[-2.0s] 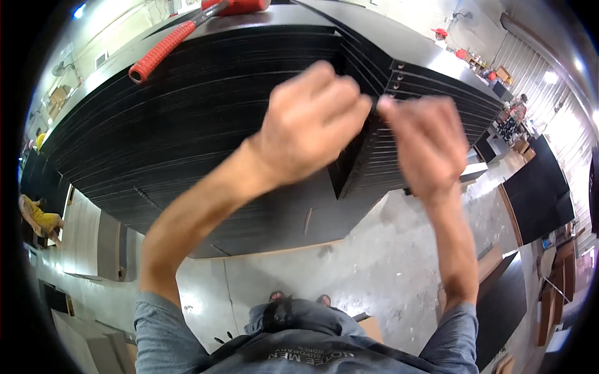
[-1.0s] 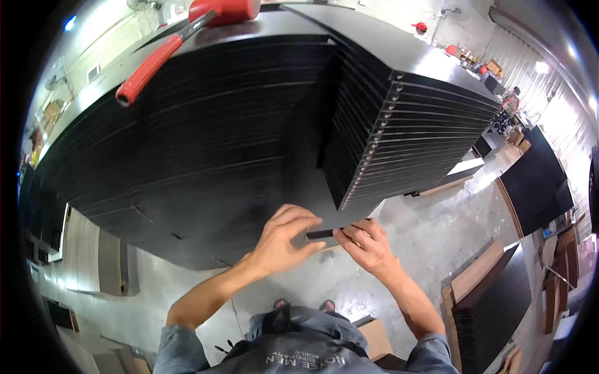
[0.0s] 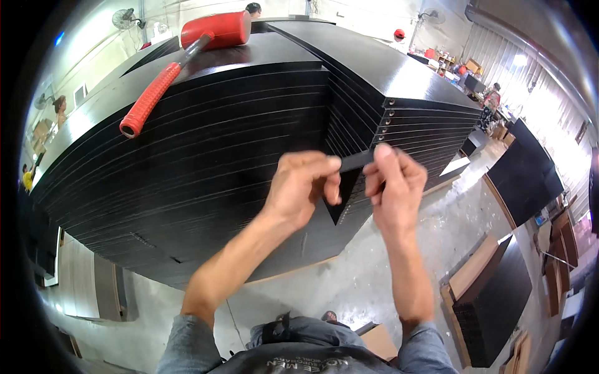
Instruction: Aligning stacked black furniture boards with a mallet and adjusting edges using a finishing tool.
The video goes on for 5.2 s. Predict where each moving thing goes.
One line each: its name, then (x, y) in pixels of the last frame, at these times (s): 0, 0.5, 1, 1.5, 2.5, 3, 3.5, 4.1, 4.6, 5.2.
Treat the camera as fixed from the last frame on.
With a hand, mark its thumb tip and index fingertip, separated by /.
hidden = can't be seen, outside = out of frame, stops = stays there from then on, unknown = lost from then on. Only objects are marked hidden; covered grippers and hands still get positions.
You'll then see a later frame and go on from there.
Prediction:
thin dark metal scraper blade: (356, 161) (350, 182) (340, 208) (334, 223) (330, 228) (330, 225) (320, 242) (314, 275) (339, 283) (358, 287)
left hand: (333, 159)/(331, 177) (334, 175)/(330, 196) (328, 197)/(324, 217) (324, 216)/(319, 233) (320, 221)/(317, 236) (320, 220)/(315, 235) (311, 236)/(307, 249) (308, 264)/(303, 271) (341, 215)/(329, 194) (361, 191)/(331, 149)
right hand: (383, 143)/(368, 169) (377, 164)/(361, 188) (365, 190)/(351, 211) (357, 208)/(346, 228) (351, 217)/(339, 233) (351, 216)/(340, 234) (339, 234)/(331, 250) (333, 271)/(328, 281) (354, 277)/(348, 287) (371, 278)/(368, 288)

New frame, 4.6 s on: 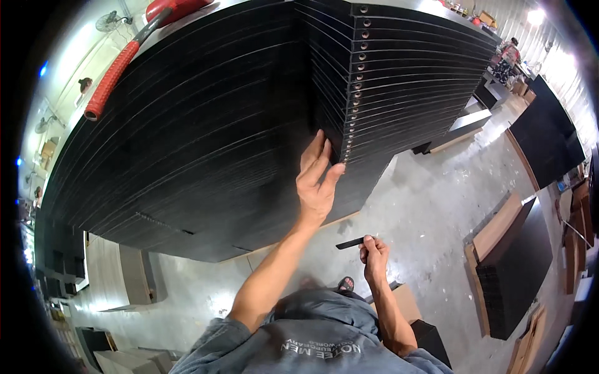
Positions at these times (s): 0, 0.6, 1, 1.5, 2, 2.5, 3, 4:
thin dark metal scraper blade: (353, 243) (374, 247) (376, 244) (364, 189) (261, 64) outside (320, 8) (369, 112)
left hand: (345, 165)/(329, 142) (358, 132)/(319, 87) (341, 169)/(321, 144) (352, 191)/(353, 205) (256, 90)/(290, 99) (319, 23)/(342, 21) (333, 27)/(348, 23) (352, 140)/(371, 156)
right hand: (369, 236)/(363, 247) (388, 237)/(385, 249) (391, 232)/(388, 244) (378, 176)/(373, 198) (457, 113)/(449, 103) (504, 55)/(493, 40) (502, 46)/(484, 32) (482, 136)/(491, 98)

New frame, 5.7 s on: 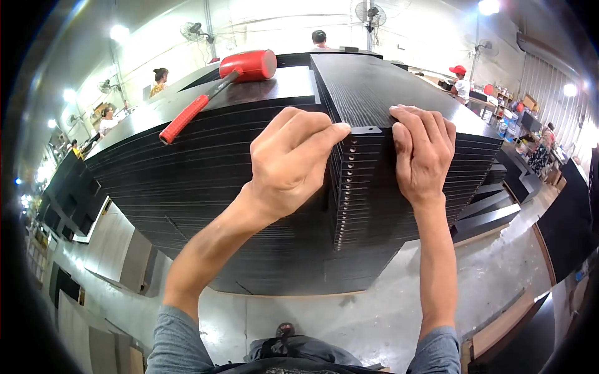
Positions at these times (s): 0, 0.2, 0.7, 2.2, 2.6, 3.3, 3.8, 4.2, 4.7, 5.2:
thin dark metal scraper blade: (358, 131) (355, 131) (361, 138) (353, 127) (360, 127) (341, 145) (348, 158) (356, 161) (341, 190) (348, 130)
left hand: (329, 137)/(344, 125) (323, 139)/(342, 129) (326, 143)/(348, 131) (321, 140)/(344, 125) (328, 138)/(348, 125) (315, 157)/(334, 143) (313, 164)/(337, 151) (329, 172)/(350, 162) (324, 196)/(330, 187) (326, 134)/(331, 125)
right hand: (397, 122)/(399, 113) (396, 122)/(398, 113) (394, 123)/(397, 114) (393, 121)/(396, 113) (394, 124)/(398, 115) (393, 121)/(394, 112) (392, 120)/(394, 111) (393, 123)/(394, 113) (352, 200)/(348, 184) (373, 147)/(362, 126)

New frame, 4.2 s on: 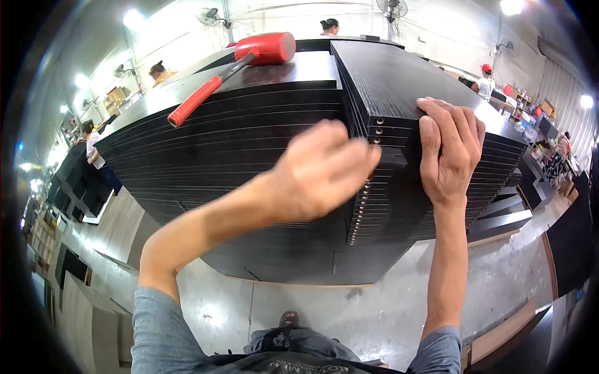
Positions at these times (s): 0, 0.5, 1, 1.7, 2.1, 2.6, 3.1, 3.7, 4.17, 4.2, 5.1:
thin dark metal scraper blade: (384, 156) (366, 185) (380, 122) (365, 160) (354, 184) (347, 209) (352, 173) (362, 189) (361, 200) (361, 201) (339, 258)
left hand: (354, 166)/(378, 157) (346, 191)/(355, 182) (354, 125)/(362, 115) (346, 163)/(349, 155) (338, 183)/(343, 176) (331, 213)/(338, 201) (343, 169)/(332, 188) (350, 179)/(339, 196) (348, 197)/(338, 211) (349, 200)/(338, 213) (329, 253)/(321, 261)
right hand: (425, 118)/(426, 108) (376, 197)/(375, 181) (403, 143)/(396, 120) (388, 168)/(382, 154) (375, 186)/(369, 174) (371, 219)/(362, 203) (383, 186)/(386, 187) (387, 179)/(371, 203) (381, 198)/(367, 221) (381, 202)/(366, 224) (353, 258)/(345, 264)

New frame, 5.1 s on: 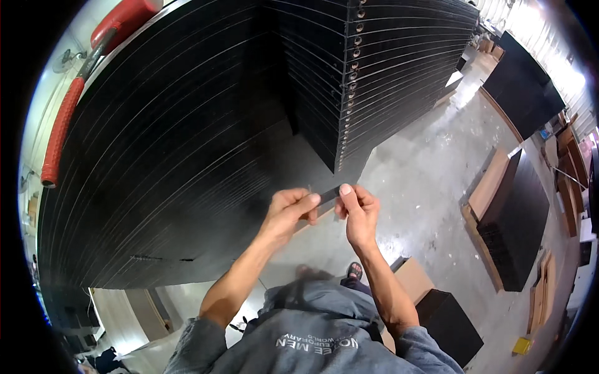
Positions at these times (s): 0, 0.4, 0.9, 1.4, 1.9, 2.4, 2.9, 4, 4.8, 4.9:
thin dark metal scraper blade: (328, 195) (284, 230) (323, 195) (327, 185) (327, 200) (359, 221) (375, 221) stops
left hand: (315, 198)/(312, 211) (274, 234)/(277, 247) (308, 196)/(303, 213) (319, 183)/(311, 197) (317, 194)/(313, 202) (339, 170)/(314, 156) (343, 138)/(305, 109) (347, 91)/(300, 55) outside (349, 29)/outside
right hand: (344, 187)/(338, 197) (331, 170)/(327, 169) (344, 183)/(337, 195) (346, 178)/(337, 195) (343, 190)/(337, 205) (375, 208)/(373, 223) (390, 206)/(388, 221) stops

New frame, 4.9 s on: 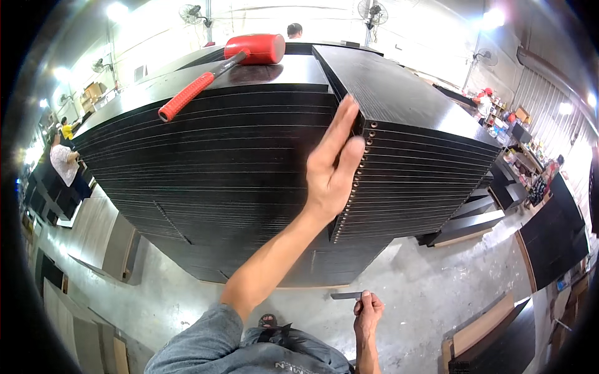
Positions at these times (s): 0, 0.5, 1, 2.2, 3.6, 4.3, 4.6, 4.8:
thin dark metal scraper blade: (349, 295) (334, 226) (354, 122) (343, 177) (316, 255) (329, 285) (337, 293) (339, 293)
left hand: (362, 146)/(354, 112) (325, 227)/(335, 226) (344, 92)/(346, 131) (340, 150)/(337, 179) (319, 240)/(315, 253) (309, 256)/(307, 251) (344, 220)/(331, 184) (336, 220)/(332, 192)
right hand: (367, 290)/(359, 300) (370, 226)/(353, 244) (393, 147)/(367, 167) (366, 192)/(350, 211) (329, 262)/(320, 270) (338, 292)/(332, 300) (347, 302)/(341, 309) (349, 302)/(344, 309)

